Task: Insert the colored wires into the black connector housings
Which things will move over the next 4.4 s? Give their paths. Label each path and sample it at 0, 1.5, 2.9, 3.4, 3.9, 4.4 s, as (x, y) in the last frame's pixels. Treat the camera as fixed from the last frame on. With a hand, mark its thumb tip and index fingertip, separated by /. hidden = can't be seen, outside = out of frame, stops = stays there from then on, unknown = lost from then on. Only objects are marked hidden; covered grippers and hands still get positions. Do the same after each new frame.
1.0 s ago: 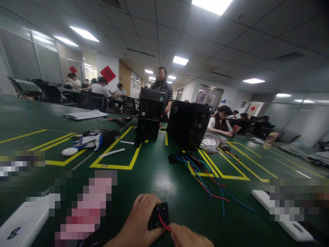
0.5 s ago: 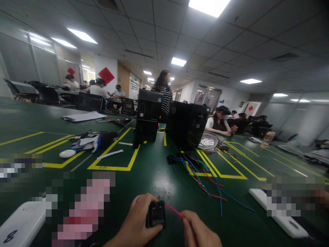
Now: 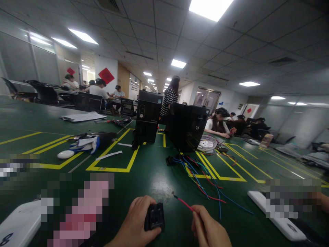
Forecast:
black connector housing: (155, 216) (155, 218) (156, 196) (161, 168) (162, 162) (162, 156)
left hand: (152, 227)/(157, 212) (153, 227)/(157, 211) (154, 204)/(160, 200) (164, 180)/(165, 167) (163, 171)/(166, 160) (158, 160)/(161, 154)
right hand: (194, 215)/(188, 215) (237, 195)/(232, 192) (172, 155)/(172, 154) (170, 156)/(171, 155) stops

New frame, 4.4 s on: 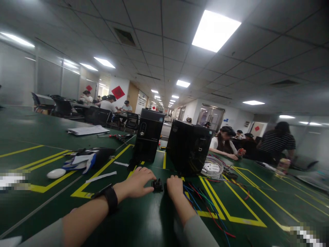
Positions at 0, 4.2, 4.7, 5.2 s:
left hand: (152, 190)/(157, 182) outside outside outside

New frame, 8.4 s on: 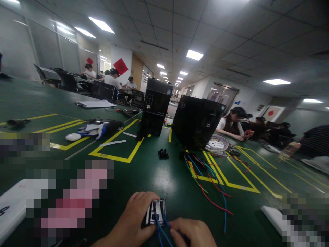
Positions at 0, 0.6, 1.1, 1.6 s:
blue wire: (168, 224) (168, 224) (169, 223) (243, 227)
right hand: (173, 231)/(165, 232) (173, 232)/(165, 231) (173, 226)/(165, 226) (271, 197)/(280, 189)

